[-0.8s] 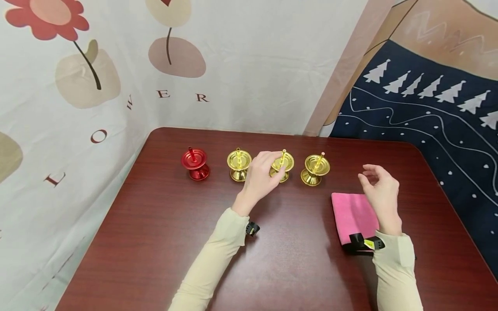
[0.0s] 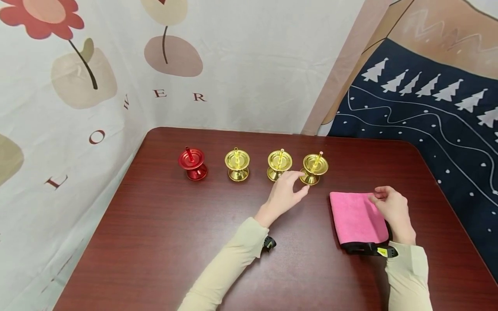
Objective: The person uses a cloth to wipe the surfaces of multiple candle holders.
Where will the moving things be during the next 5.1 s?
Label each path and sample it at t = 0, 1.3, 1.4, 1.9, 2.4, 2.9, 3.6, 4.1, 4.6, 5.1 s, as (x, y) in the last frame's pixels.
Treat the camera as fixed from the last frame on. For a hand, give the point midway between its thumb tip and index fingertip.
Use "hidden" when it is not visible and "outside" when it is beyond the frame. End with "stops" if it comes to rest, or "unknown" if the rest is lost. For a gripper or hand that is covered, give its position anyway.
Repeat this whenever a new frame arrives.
gold candle holder: (314, 169) (314, 169) (314, 169) (314, 167) (315, 170) (315, 175) (317, 178) (321, 177) (325, 174) (326, 175)
pink cloth with black trim: (360, 220) (360, 220) (360, 220) (359, 218) (360, 217) (361, 216) (364, 213) (367, 199) (370, 191) (361, 195)
left hand: (300, 182) (305, 173) (306, 173) (305, 176) (307, 178) (306, 183) (307, 185) (311, 182) (312, 177) (314, 178)
right hand: (367, 195) (374, 205) (373, 205) (372, 201) (374, 199) (373, 192) (374, 185) (381, 172) (386, 161) (367, 164)

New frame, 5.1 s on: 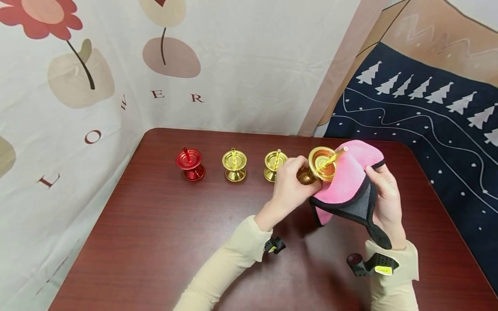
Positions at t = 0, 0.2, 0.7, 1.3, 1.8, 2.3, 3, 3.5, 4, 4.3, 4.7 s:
gold candle holder: (319, 167) (319, 167) (317, 168) (314, 170) (306, 170) (298, 166) (298, 165) (292, 164) (289, 162) stops
pink cloth with black trim: (350, 183) (348, 183) (344, 180) (330, 177) (329, 171) (325, 169) (320, 171) (313, 183) (316, 191) (325, 187) (320, 201)
left hand: (310, 176) (310, 176) (308, 175) (304, 176) (296, 178) (285, 174) (287, 176) (286, 173) (283, 172) (281, 170) (275, 170)
right hand: (360, 161) (355, 164) (341, 173) (331, 163) (337, 158) (330, 158) (327, 155) (319, 156) (328, 153) (318, 160) (313, 170)

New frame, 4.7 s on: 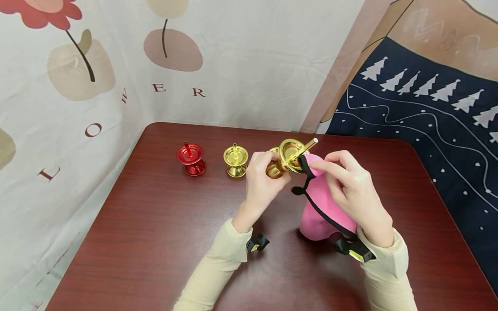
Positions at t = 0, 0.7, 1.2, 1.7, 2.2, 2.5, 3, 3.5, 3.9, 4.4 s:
gold candle holder: (289, 159) (288, 160) (286, 161) (283, 162) (288, 166) (288, 162) (285, 156) (280, 154) (281, 152) (293, 152)
pink cloth with black trim: (323, 199) (315, 200) (304, 198) (309, 202) (312, 185) (303, 189) (296, 191) (298, 189) (298, 196) (301, 197)
right hand: (316, 168) (310, 167) (295, 164) (300, 169) (316, 146) (306, 154) (292, 170) (298, 157) (290, 167) (299, 161)

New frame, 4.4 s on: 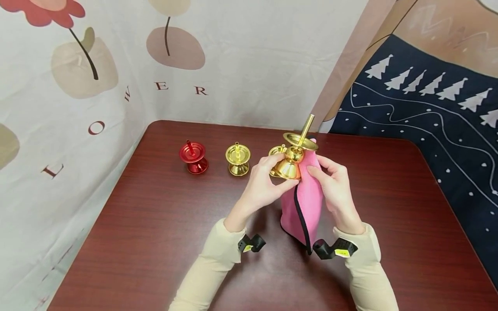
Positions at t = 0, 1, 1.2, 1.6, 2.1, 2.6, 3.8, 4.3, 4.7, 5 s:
gold candle holder: (296, 151) (294, 144) (285, 143) (291, 150) (286, 148) (287, 146) (285, 145) (287, 152) (289, 153) (284, 155)
pink cloth with black trim: (303, 197) (300, 199) (303, 195) (302, 192) (301, 192) (301, 195) (304, 200) (311, 205) stops
left hand: (286, 170) (274, 159) (269, 158) (272, 163) (269, 162) (268, 165) (268, 163) (272, 166) (278, 168) (281, 166)
right hand: (302, 161) (296, 172) (300, 172) (293, 166) (299, 167) (299, 170) (300, 176) (312, 175) (312, 179) (311, 180)

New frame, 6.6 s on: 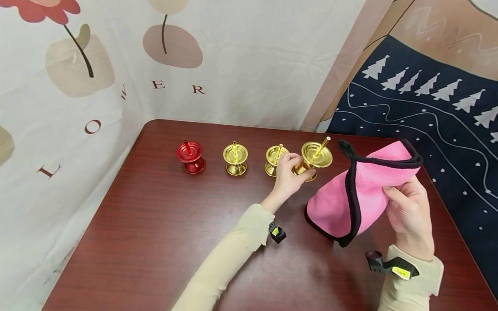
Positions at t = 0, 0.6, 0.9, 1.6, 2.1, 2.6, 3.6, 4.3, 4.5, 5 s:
pink cloth with black trim: (359, 192) (361, 193) (361, 194) (358, 195) (357, 193) (355, 191) (349, 191) (346, 190) (346, 190) (339, 189)
left hand: (304, 168) (310, 170) (309, 172) (308, 172) (307, 173) (296, 176) (269, 167) stops
right hand: (379, 175) (382, 177) (381, 178) (376, 178) (376, 178) (374, 175) (368, 174) (363, 174) (362, 173) (357, 171)

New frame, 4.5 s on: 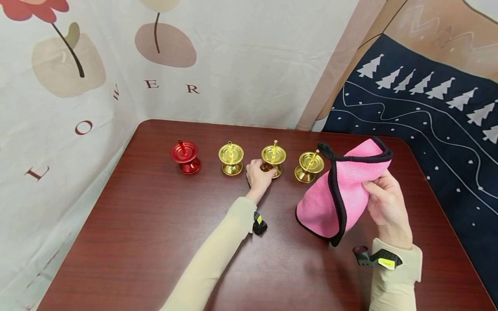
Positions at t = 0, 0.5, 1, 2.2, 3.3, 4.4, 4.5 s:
gold candle holder: (272, 160) (274, 162) (285, 169) (285, 168) (285, 168) (274, 161) (276, 161)
pink cloth with black trim: (342, 190) (335, 189) (328, 179) (305, 190) (316, 179) (299, 181) (297, 181)
left hand: (266, 166) (268, 169) (277, 176) (277, 178) (269, 176) (260, 170) (262, 170)
right hand: (357, 173) (352, 171) (343, 168) (312, 170) (328, 164) (305, 167) (302, 166)

